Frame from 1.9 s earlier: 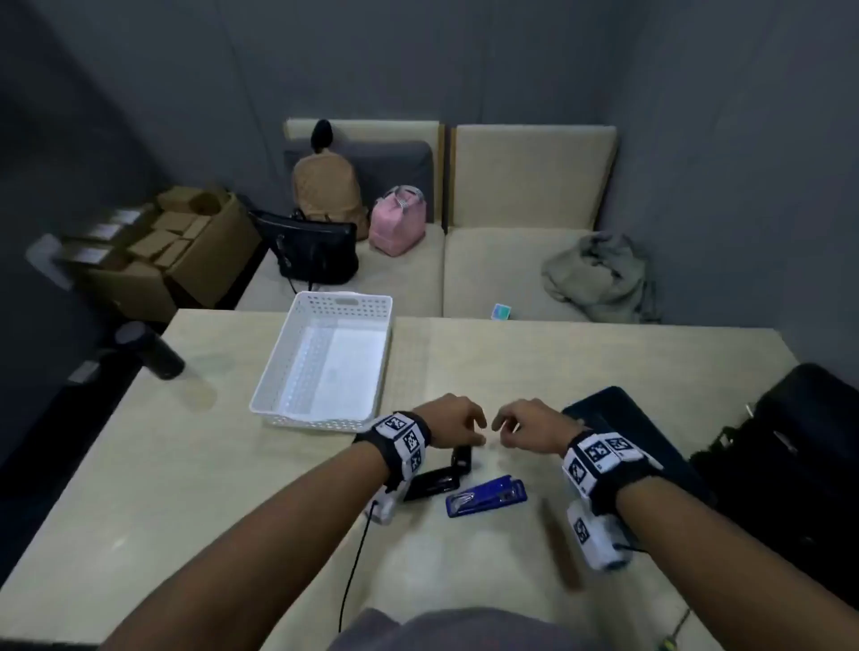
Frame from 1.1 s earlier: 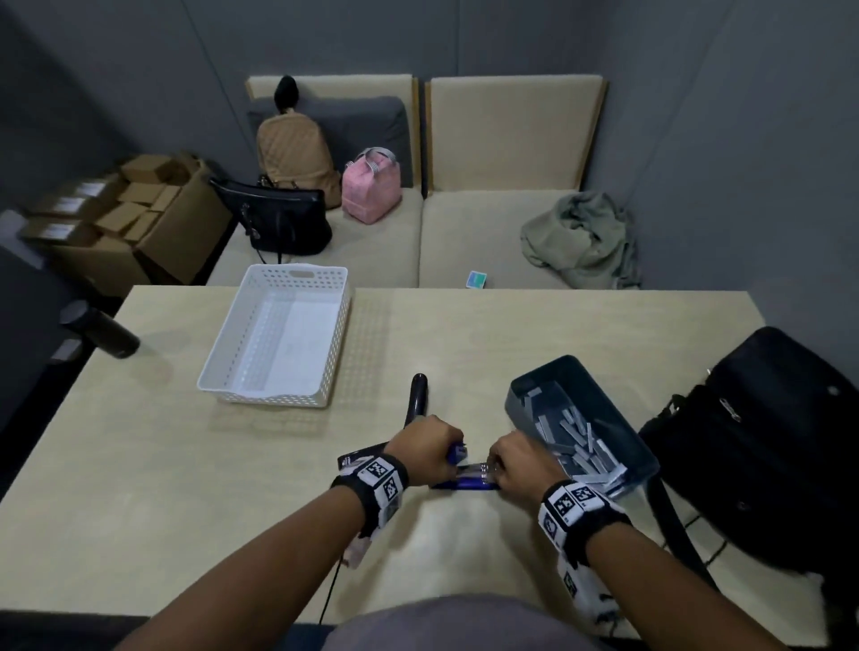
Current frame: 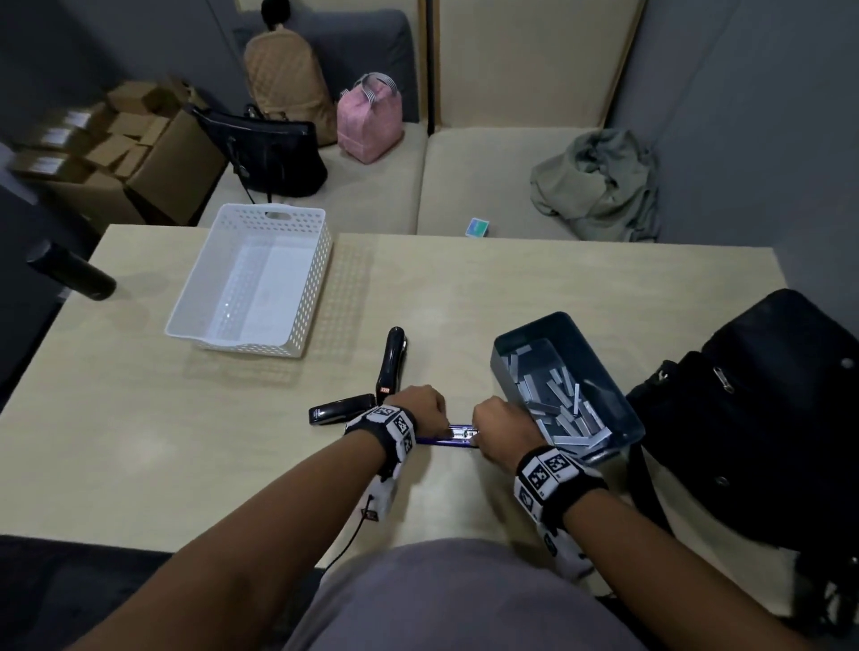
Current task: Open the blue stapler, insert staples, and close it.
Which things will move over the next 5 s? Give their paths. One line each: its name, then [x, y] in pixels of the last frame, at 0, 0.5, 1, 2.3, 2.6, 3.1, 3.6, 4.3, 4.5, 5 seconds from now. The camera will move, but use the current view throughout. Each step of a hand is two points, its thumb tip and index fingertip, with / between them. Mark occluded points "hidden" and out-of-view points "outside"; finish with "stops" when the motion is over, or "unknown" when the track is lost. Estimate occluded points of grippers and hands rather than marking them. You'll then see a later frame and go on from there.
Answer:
blue stapler: [454, 435] [450, 436] [441, 437] [449, 434] [449, 436] [447, 436] [432, 436] stops
strip of staples: hidden hidden hidden [536, 376] [533, 344] [448, 403] [441, 430] [439, 430] [439, 429] hidden
left hand: [448, 433]/[440, 428] [447, 426]/[444, 426] [421, 433]/[429, 430] stops
right hand: [480, 433]/[484, 427] [478, 429]/[482, 419] [477, 432]/[482, 422] [550, 381]/[534, 369] [551, 358]/[519, 343] [458, 408]/[451, 405] [448, 431]/[450, 432] [449, 431]/[451, 426] [451, 432]/[451, 425] [454, 436]/[452, 424]

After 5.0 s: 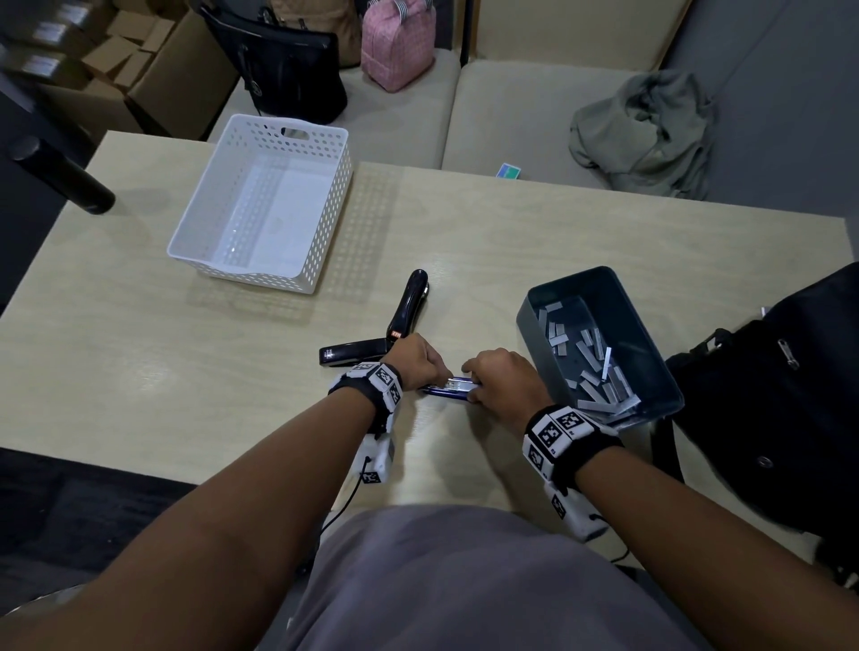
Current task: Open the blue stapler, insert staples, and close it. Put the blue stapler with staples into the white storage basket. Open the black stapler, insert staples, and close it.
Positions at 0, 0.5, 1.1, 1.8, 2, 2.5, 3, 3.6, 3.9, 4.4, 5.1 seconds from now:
blue stapler: [451, 388] [450, 387] [456, 386] [425, 316] [362, 241] [293, 168] [321, 157] [307, 161] stops
black stapler with rounded ends: [408, 305] [408, 305] [408, 305] [408, 305] [408, 305] [408, 305] [408, 305] [453, 318] [477, 379] [469, 390] [460, 401]
left hand: [434, 382]/[444, 382] [408, 394]/[429, 371] [435, 375]/[439, 364] [392, 317]/[406, 293] [329, 242]/[340, 223] [254, 164]/[260, 165] [288, 149]/[293, 134] [432, 333]/[434, 322] [473, 378]/[461, 360] [443, 387]/[449, 375] [462, 388]/[449, 387]
right hand: [473, 391]/[471, 378] [473, 390]/[469, 374] [485, 395]/[472, 375] [394, 337]/[409, 324] [342, 262]/[355, 247] [318, 188]/[325, 160] [372, 226]/[370, 209] [495, 308]/[479, 289] [491, 372]/[475, 360] [488, 405]/[502, 403] [472, 400]/[486, 392]

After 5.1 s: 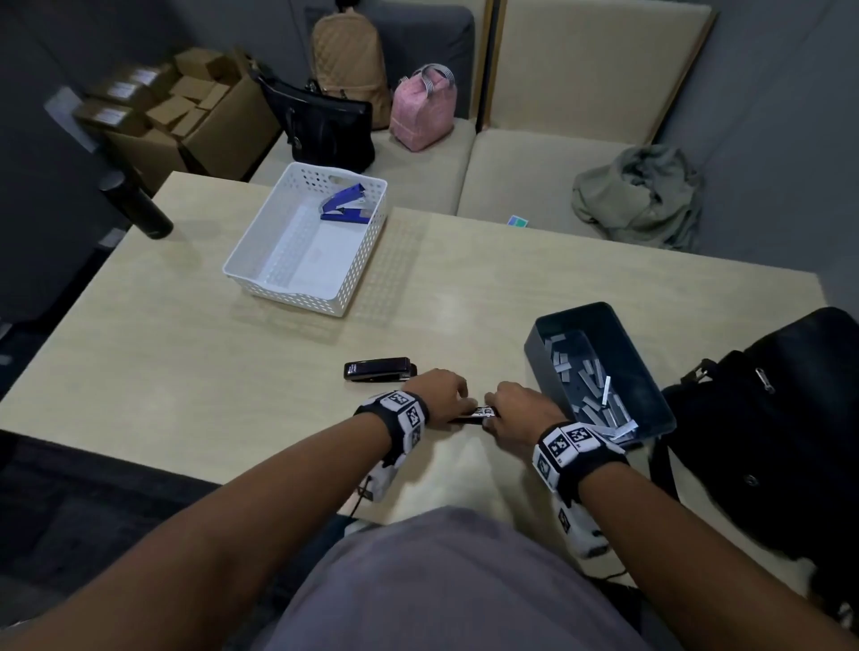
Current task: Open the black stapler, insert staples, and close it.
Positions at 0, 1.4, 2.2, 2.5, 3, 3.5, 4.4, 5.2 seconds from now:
black stapler with rounded ends: [472, 416] [465, 425] [464, 421] [475, 412] [483, 404] [488, 397] [476, 402] [475, 405]
left hand: [474, 404]/[463, 404] [462, 427]/[459, 424] [468, 424]/[466, 424] [474, 416]/[476, 414] [476, 409]/[481, 404] [487, 403]/[494, 397] [476, 409]/[476, 404] [471, 410]/[474, 407]
right hand: [483, 417]/[496, 410] [499, 437]/[496, 418] [577, 336]/[566, 334] [581, 380]/[575, 371] [548, 352]/[562, 350] [577, 349]/[568, 344] [549, 354]/[565, 350] [555, 367]/[569, 364]

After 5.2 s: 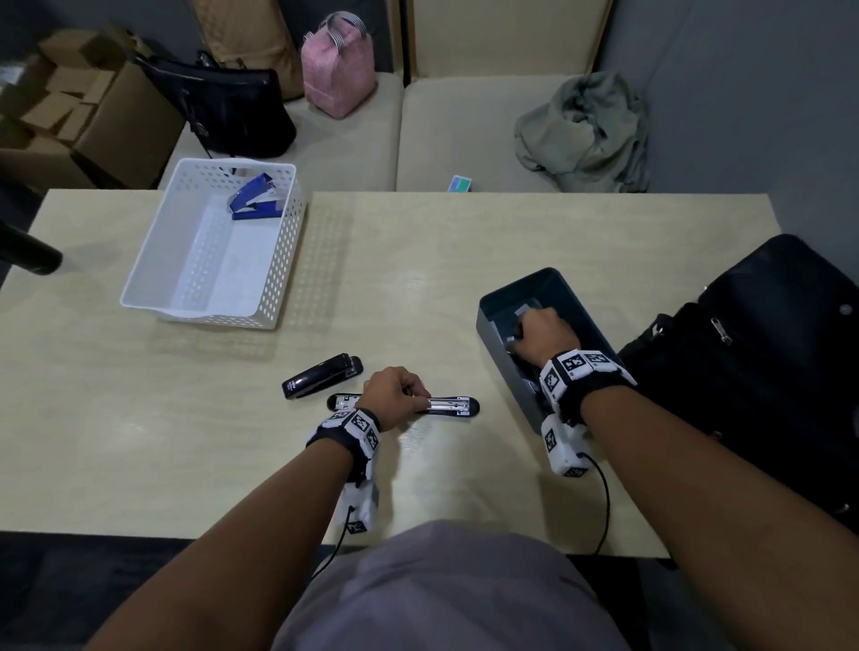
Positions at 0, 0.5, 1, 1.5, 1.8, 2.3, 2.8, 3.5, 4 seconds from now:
black stapler with rounded ends: [427, 405] [425, 406] [419, 412] [413, 414] [411, 413] [413, 413] [415, 414] [422, 410] [401, 406]
strip of staples: hidden hidden [481, 299] [431, 404] [429, 397] [440, 403] [439, 406] hidden hidden
left hand: [427, 409]/[428, 406] [429, 409]/[429, 407] [426, 409]/[427, 409] [423, 405]/[425, 404] [429, 401]/[424, 404] [423, 404]/[425, 401] [422, 401]/[426, 401] [403, 430]/[409, 401] [378, 397]/[375, 382]
right hand: [510, 343]/[524, 337] [515, 329]/[512, 330] [471, 293]/[458, 294] [435, 404]/[437, 394] [428, 406]/[430, 398] [430, 410]/[430, 395] [438, 416]/[432, 393] [466, 415]/[462, 399] [439, 405]/[428, 384]

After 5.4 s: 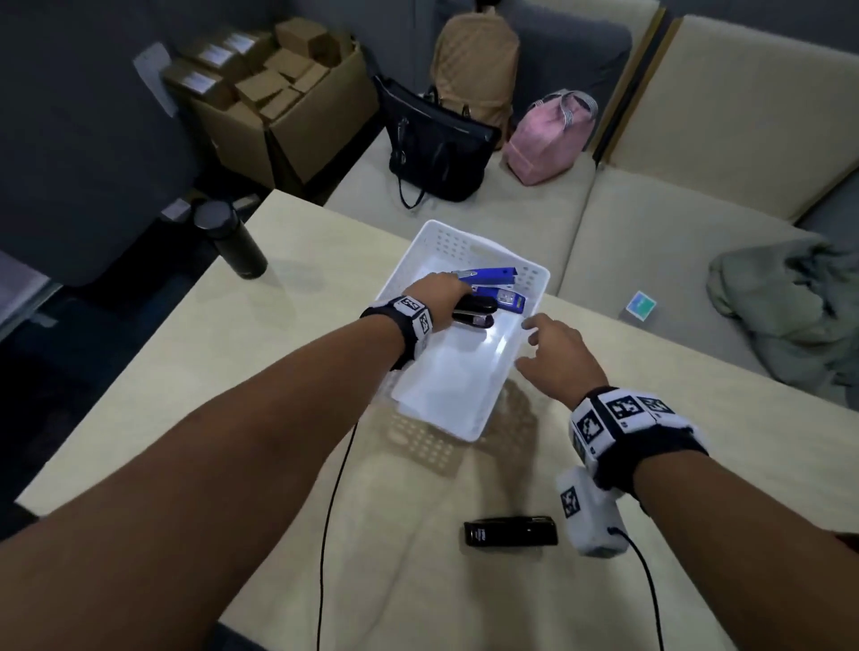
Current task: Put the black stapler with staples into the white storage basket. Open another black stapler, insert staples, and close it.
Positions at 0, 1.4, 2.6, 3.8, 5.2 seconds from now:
black stapler with square ends: [510, 532] outside [644, 615] [644, 615] [586, 621]
strip of staples: hidden hidden hidden [843, 617] [615, 640]
left hand: [450, 310]/[460, 305] outside/[636, 649] [648, 628]/[651, 609] [651, 630]/[658, 613] [577, 628]/[584, 605]
right hand: [522, 361]/[524, 326] outside [831, 621]/[818, 608] [838, 635]/[846, 647] outside/[635, 646]

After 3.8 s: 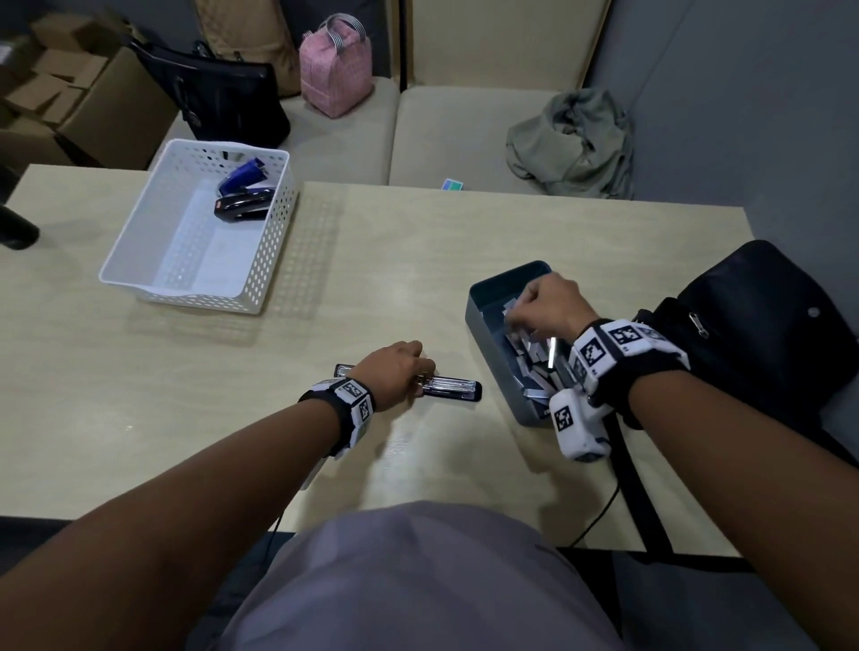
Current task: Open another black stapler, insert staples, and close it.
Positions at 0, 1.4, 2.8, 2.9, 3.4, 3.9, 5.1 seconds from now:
black stapler with square ends: [427, 385] [374, 402] stops
strip of staples: [511, 309] [386, 399] [390, 400] [389, 401] [381, 399] [383, 400] hidden
left hand: [419, 386]/[429, 376] [365, 406]/[372, 392] stops
right hand: [511, 322]/[519, 328] [405, 406]/[401, 397] [404, 386]/[390, 395] [406, 387]/[390, 397] [390, 397]/[389, 397] [394, 399]/[395, 397] [402, 403]/[393, 399]

